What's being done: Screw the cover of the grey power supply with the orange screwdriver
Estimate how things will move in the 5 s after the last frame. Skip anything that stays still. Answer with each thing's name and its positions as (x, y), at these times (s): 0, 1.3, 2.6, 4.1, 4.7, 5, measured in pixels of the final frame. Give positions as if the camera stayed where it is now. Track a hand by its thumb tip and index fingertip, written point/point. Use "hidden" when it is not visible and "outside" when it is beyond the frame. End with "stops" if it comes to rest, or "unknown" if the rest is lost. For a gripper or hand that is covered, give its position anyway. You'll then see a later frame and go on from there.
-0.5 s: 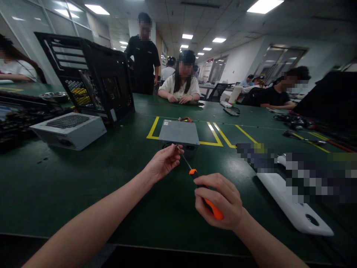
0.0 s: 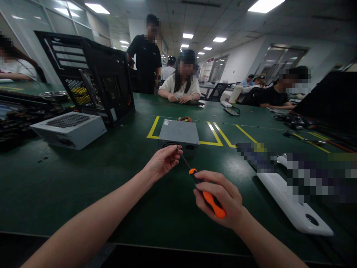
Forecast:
orange and black screwdriver: (202, 186) (210, 173) (200, 192) (205, 181) (193, 191) (195, 192)
left hand: (176, 147)/(179, 147) (176, 158)/(185, 152) (179, 148)/(181, 152) (181, 156)/(185, 156) stops
right hand: (198, 193)/(196, 189) (207, 176)/(208, 178) (199, 199)/(199, 199) (203, 177)/(204, 176) (191, 185)/(191, 186) (194, 187)/(193, 189)

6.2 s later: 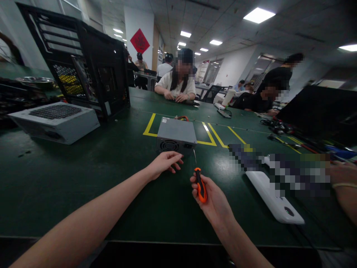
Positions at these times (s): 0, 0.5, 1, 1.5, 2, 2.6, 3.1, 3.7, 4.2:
orange and black screwdriver: (199, 179) (199, 176) (214, 168) (212, 157) (208, 162) (210, 162) (210, 162) (211, 162) (214, 160)
left hand: (183, 156)/(184, 158) (183, 156)/(184, 157) (182, 160)/(183, 158) (177, 156)/(184, 152) (176, 157)/(183, 152) (177, 158)/(186, 149) (177, 156)/(185, 149) (177, 158)/(187, 150) (176, 158)/(189, 151)
right hand: (200, 175)/(197, 174) (200, 171)/(199, 172) (211, 171)/(218, 164) (209, 161)/(213, 158) (206, 167)/(208, 164) (207, 167)/(209, 165) (208, 168)/(211, 165) (209, 167)/(213, 163) (212, 166)/(220, 160)

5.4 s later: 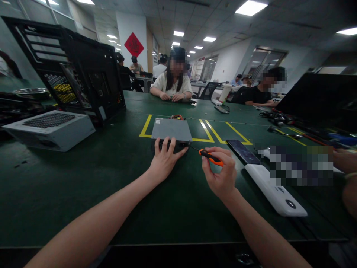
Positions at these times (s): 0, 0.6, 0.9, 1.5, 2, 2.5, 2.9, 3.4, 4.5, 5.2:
orange and black screwdriver: (207, 155) (207, 155) (206, 155) (195, 159) (193, 159) (193, 157) (193, 156) (194, 158) (198, 157) (208, 156)
left hand: (173, 155)/(187, 147) (174, 155)/(189, 146) (174, 155)/(189, 146) (173, 158)/(183, 150) (174, 158)/(181, 151) (174, 158)/(180, 152) (174, 158)/(179, 153) (173, 155)/(177, 150) stops
right hand: (206, 160)/(211, 152) (205, 160)/(212, 150) (205, 160)/(213, 150) (195, 164)/(197, 159) (194, 163)/(193, 159) (193, 164)/(193, 159) (194, 165)/(193, 160) (195, 166)/(195, 159) (198, 164)/(201, 153) (212, 155)/(225, 146)

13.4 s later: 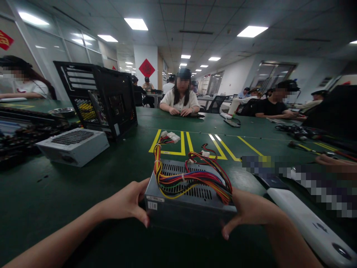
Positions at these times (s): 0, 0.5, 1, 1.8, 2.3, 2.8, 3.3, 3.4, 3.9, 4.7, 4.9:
orange and black screwdriver: hidden (229, 194) (238, 201) (222, 193) (212, 185) (212, 184) (213, 183) (213, 184) (214, 185) (218, 179) (231, 181)
grey power supply with coloured cables: (190, 201) (188, 189) (186, 178) (183, 165) (183, 156) stops
right hand: (227, 242)/(198, 180) (218, 208)/(204, 171) (211, 185)/(203, 173) (204, 165)/(204, 173) (204, 156)/(202, 168) (207, 156)/(203, 164) (205, 158)/(205, 165) (205, 158)/(205, 165) (206, 158)/(205, 164) (221, 153)/(217, 158) (238, 151)/(231, 156)

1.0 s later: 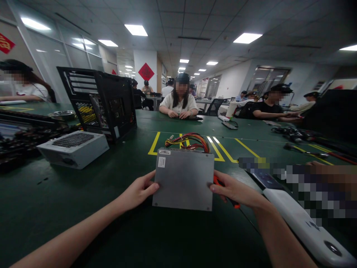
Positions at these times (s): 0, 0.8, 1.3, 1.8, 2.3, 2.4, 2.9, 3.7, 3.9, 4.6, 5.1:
orange and black screwdriver: (233, 201) (219, 194) (209, 187) (209, 185) (211, 184) (211, 185) (211, 186) (215, 181) (228, 182) (224, 187) (223, 180)
grey power supply with coloured cables: (184, 179) (181, 167) (181, 158) stops
left hand: (158, 183)/(164, 171) (159, 166)/(160, 177) (162, 156)/(159, 168) (154, 155)/(156, 160) (187, 187)/(187, 187) (189, 186)/(190, 186) (185, 171)/(194, 172) (165, 198)/(171, 194) (166, 204)/(169, 197) (174, 201)/(176, 194) (172, 197)/(174, 194)
right hand: (208, 186)/(201, 174) (202, 166)/(202, 174) (201, 158)/(200, 169) (204, 158)/(201, 166) (203, 160)/(203, 167) (203, 160)/(203, 167) (203, 160)/(203, 166) (218, 155)/(214, 160) (233, 153)/(227, 158) (235, 165)/(227, 180) (229, 161)/(220, 180)

